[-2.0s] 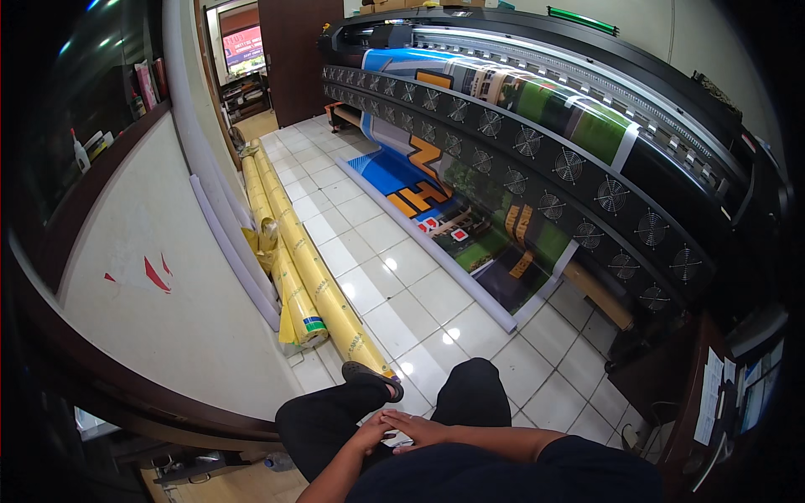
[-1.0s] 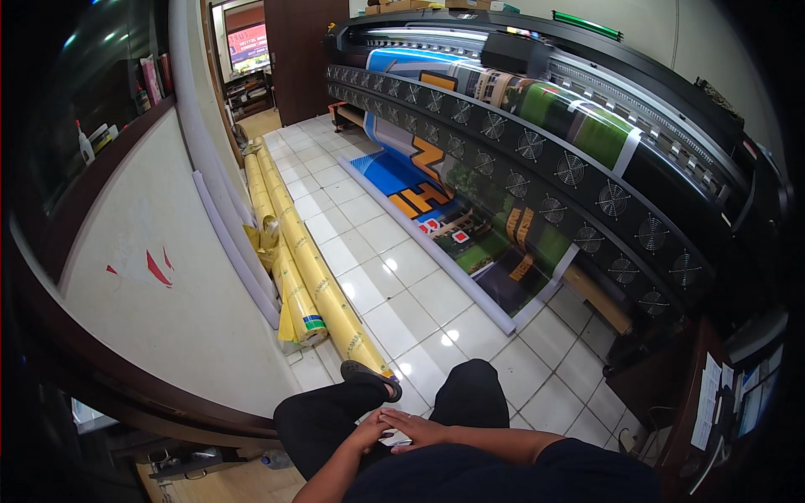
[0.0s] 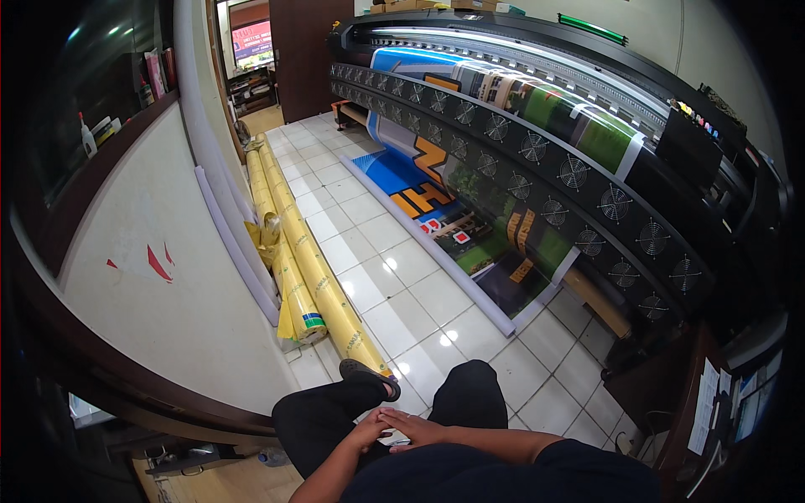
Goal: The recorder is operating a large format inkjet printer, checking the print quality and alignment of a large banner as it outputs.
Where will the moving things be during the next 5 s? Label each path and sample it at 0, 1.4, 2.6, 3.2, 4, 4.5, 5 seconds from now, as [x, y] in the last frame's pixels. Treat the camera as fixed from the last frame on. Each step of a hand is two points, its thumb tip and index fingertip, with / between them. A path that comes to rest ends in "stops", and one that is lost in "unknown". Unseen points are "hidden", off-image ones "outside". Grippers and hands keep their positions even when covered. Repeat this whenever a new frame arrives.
right hand: [393, 450]/[381, 416] [416, 395]/[402, 400] [409, 397]/[396, 403] stops

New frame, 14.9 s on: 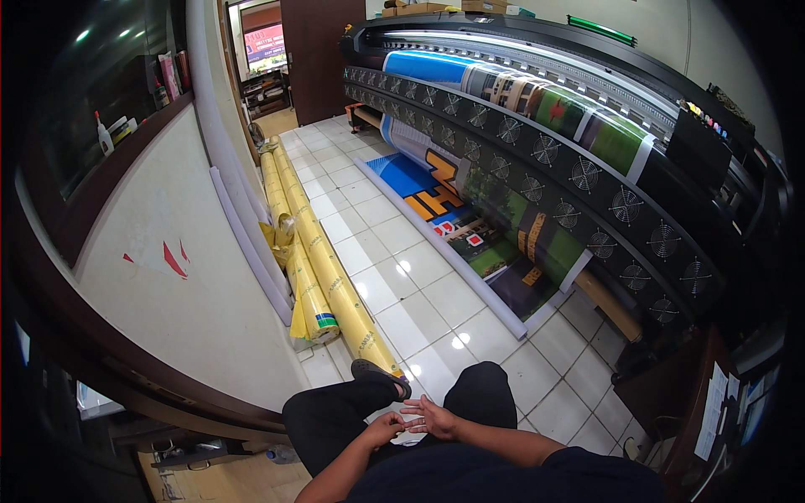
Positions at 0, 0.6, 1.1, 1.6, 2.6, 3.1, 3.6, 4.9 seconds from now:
right hand: [422, 395]/[404, 404] [421, 396]/[403, 405] [400, 432]/[391, 413] [399, 448]/[390, 415] stops

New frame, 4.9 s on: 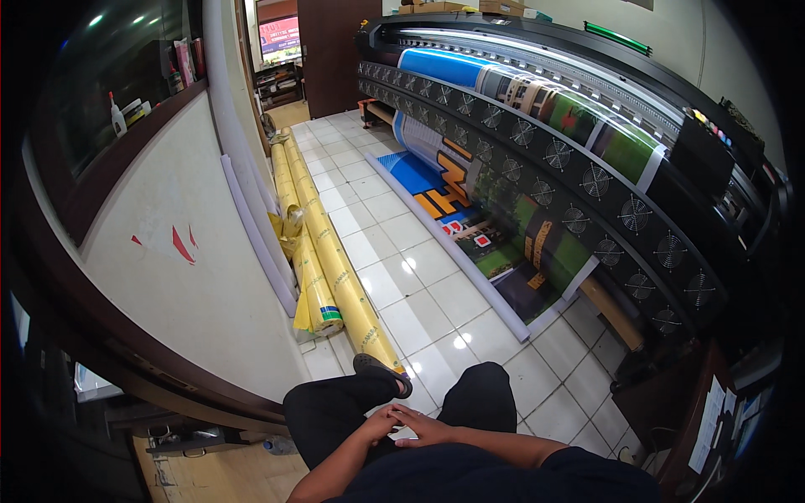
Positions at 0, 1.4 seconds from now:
left hand: [404, 417]/[408, 411] [371, 388]/[373, 391]
right hand: [399, 444]/[391, 412] [478, 281]/[481, 264]

